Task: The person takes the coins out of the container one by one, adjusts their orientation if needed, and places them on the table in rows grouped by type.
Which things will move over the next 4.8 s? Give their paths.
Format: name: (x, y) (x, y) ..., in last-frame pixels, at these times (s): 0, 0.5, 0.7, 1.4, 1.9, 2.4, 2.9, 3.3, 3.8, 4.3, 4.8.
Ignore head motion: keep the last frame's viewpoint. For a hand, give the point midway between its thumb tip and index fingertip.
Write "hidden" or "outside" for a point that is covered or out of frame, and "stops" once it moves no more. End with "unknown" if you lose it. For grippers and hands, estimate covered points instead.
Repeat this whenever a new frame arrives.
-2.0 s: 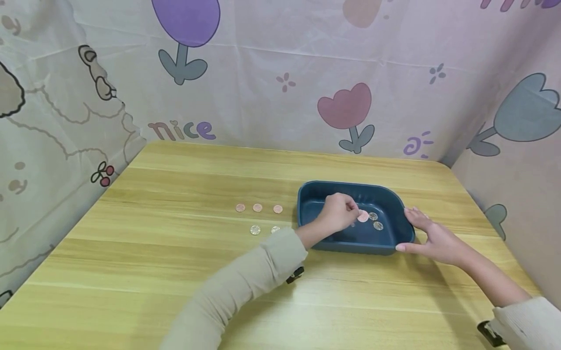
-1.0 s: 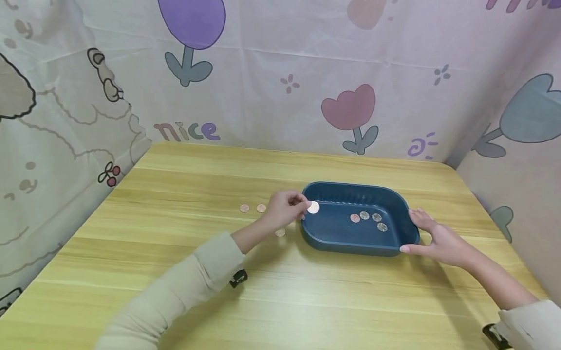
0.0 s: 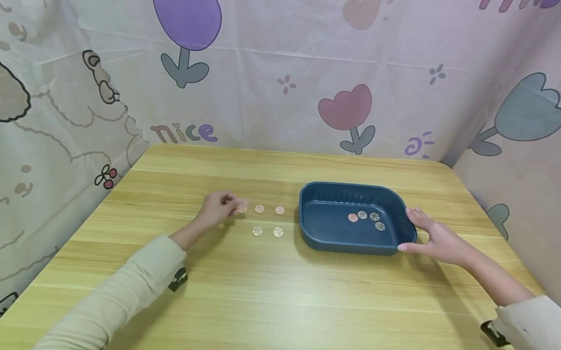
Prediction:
copper coin: (242, 203) (227, 207) stops
left hand: (231, 204) (215, 208) (212, 212) (238, 195) (285, 199) (321, 201) (348, 203) (355, 212) (351, 220) (349, 219) (345, 215)

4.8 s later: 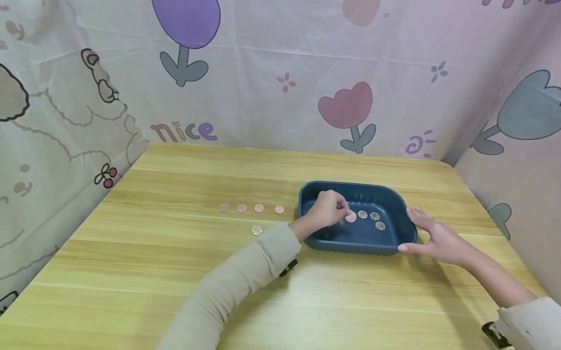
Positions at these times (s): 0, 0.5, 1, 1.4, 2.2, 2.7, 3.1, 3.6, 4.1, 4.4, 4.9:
copper coin: (351, 216) (329, 207) (286, 197) (246, 195) (206, 204) stops
left hand: (345, 215) (322, 207) (279, 199) (237, 196) (194, 207) (189, 209) (209, 186) (245, 178) (290, 185) (320, 193) (352, 201)

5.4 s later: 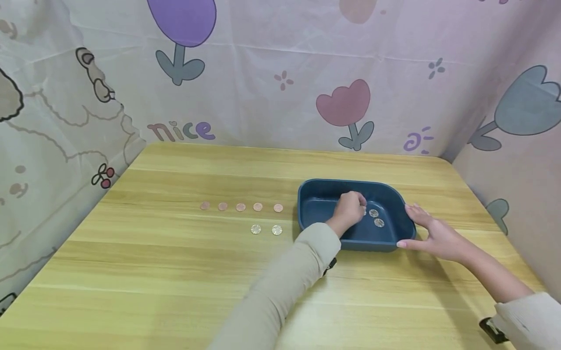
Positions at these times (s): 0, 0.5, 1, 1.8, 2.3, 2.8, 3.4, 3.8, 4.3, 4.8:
silver coin: (363, 212) (363, 216) (363, 220) (361, 215) (344, 209) (316, 209) (275, 207) (247, 214) (237, 227) (238, 229)
left hand: (362, 206) (360, 216) (361, 220) (356, 214) (337, 208) (307, 209) (265, 209) (235, 216) (223, 230) (224, 228)

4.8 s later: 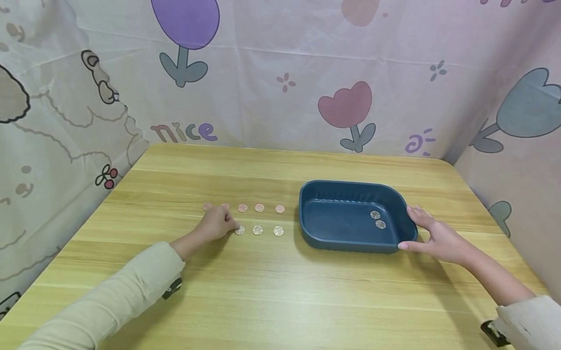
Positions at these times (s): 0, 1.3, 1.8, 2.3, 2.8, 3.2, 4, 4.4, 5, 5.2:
silver coin: (380, 224) (380, 224) (380, 224) (382, 223) (381, 229) (382, 234) (369, 224) (358, 217) (322, 213) (305, 213)
left hand: (226, 228) (345, 212) (375, 207) (382, 217) (380, 229) (375, 236) (361, 224) (351, 218) (313, 215) (297, 215)

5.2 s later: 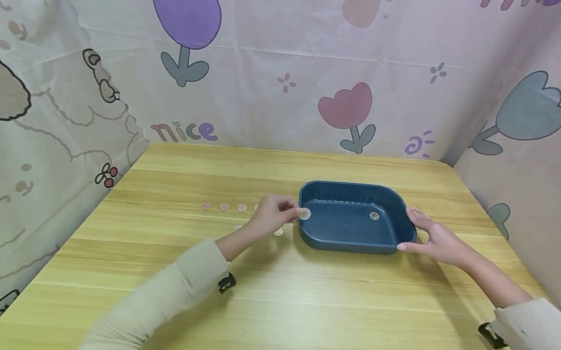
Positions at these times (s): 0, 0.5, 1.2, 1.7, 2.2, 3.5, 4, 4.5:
silver coin: (304, 213) (264, 215) (223, 226) stops
left hand: (296, 215) (254, 217) (211, 231) (206, 236) (225, 211) (347, 209) (369, 209) (376, 212)

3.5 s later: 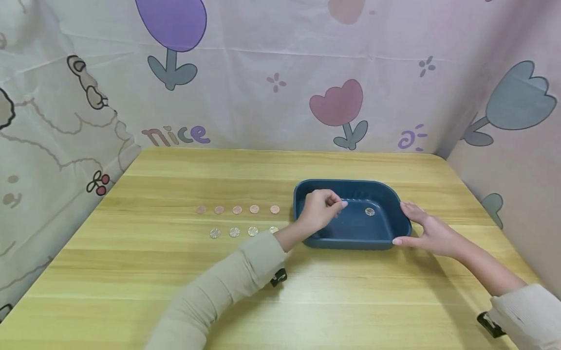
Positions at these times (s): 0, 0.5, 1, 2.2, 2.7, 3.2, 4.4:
silver coin: (370, 212) (370, 212) (371, 211) (374, 224) (377, 228) (371, 230) (323, 204)
left hand: (340, 207) (362, 206) (370, 209) (373, 224) (375, 229) (365, 227) (315, 204)

